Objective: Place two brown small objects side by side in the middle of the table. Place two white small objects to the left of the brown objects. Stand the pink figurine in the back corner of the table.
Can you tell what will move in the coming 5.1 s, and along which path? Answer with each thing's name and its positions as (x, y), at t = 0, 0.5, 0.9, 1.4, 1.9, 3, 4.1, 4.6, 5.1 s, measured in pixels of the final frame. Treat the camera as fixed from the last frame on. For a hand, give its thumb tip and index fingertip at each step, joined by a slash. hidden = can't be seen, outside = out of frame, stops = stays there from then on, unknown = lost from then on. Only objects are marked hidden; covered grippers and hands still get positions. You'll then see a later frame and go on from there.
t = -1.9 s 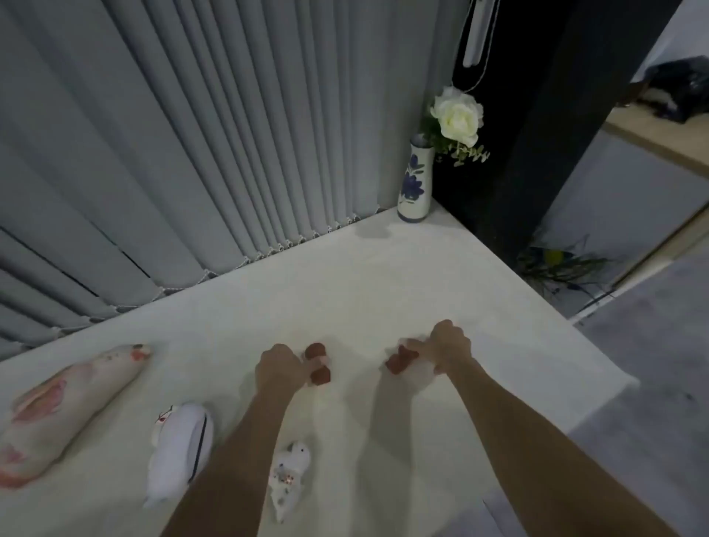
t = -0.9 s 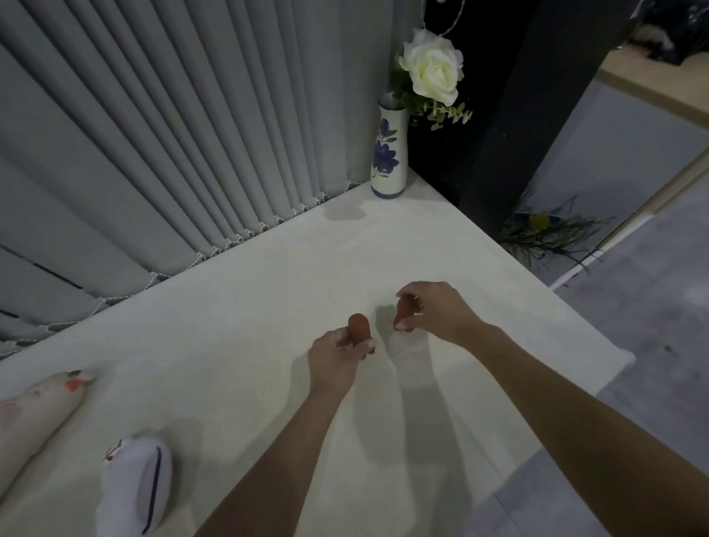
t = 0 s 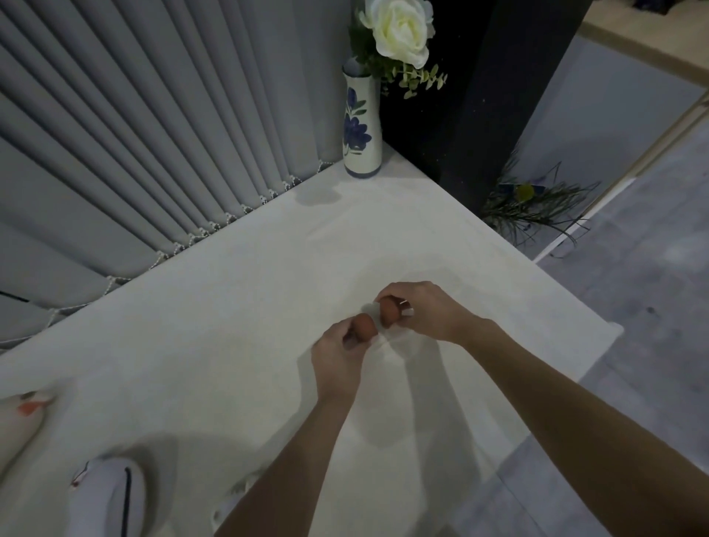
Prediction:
white figurine with purple cord: (106, 498) (106, 498) (106, 498) (116, 505) (105, 517) (244, 408) (213, 441) stops
small white patterned figurine: (234, 499) (234, 499) (234, 499) (238, 528) (225, 528) (312, 358) (329, 348) stops
tall pink doll figurine: (18, 426) (18, 426) (18, 426) (18, 426) (18, 426) (18, 426) (18, 426) (42, 425) (85, 440)
left hand: (371, 340)/(366, 342) (336, 355)/(312, 320) (190, 389)/(155, 362) (65, 506)/outside (123, 499)/(111, 528) (251, 430)/(228, 386) (213, 453)/(137, 373) outside outside
right hand: (397, 318)/(380, 305) (368, 323)/(346, 263) (234, 382)/(200, 329) outside/(230, 479) outside/(213, 507) (324, 361)/(305, 349) (246, 389)/(202, 337) outside outside

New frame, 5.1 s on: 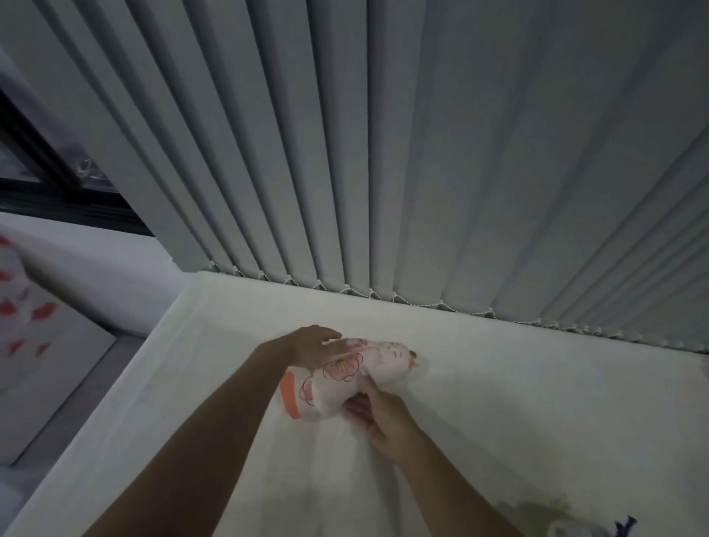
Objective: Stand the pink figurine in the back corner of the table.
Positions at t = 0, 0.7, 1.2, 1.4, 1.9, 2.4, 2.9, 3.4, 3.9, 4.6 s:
tall pink doll figurine: (343, 376) (394, 377) (469, 468) (467, 478) (472, 494) (469, 496) (550, 401) outside outside outside
left hand: (351, 343)/(341, 345) (388, 420)/(388, 376) outside/(467, 493) outside/(441, 484) outside/(444, 495) outside/(441, 496) (547, 480)/(532, 425) outside outside outside
right hand: (355, 374)/(347, 387) (391, 395)/(397, 370) outside/(479, 458) outside/(482, 479) outside/(486, 484) outside/(496, 484) (589, 470)/(591, 392) outside outside outside

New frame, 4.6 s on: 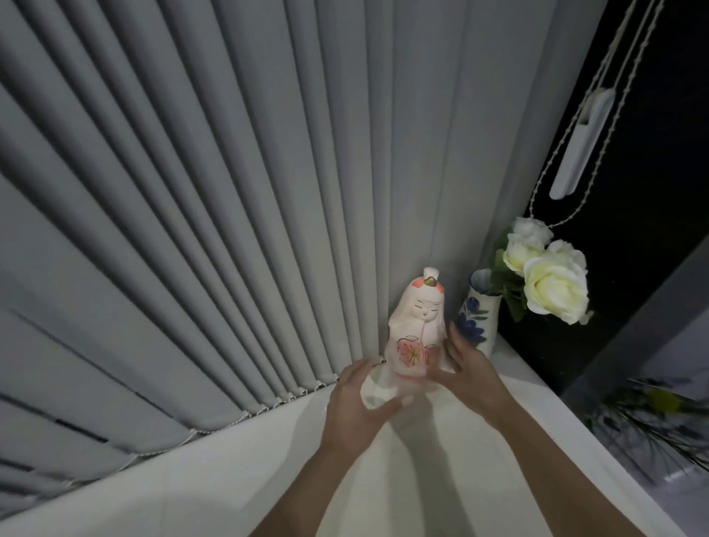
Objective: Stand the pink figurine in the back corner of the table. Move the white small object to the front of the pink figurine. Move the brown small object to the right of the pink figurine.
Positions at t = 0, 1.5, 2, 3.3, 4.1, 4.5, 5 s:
small brown figurine: outside outside outside outside outside outside (486, 376)
small brown figurine: outside outside outside outside outside (520, 523) (520, 379)
white figurine with purple cord: hidden outside (359, 409) (360, 400) stops
small white patterned figurine: hidden outside (409, 425) (427, 433) stops
left hand: (409, 397)/(378, 356) outside (338, 418)/(367, 388) (362, 529)/(366, 466) outside outside (483, 385)/(488, 371)
right hand: (418, 370)/(439, 325) outside (415, 427)/(407, 407) (498, 506)/(473, 454) outside outside/(512, 517) (510, 392)/(516, 388)

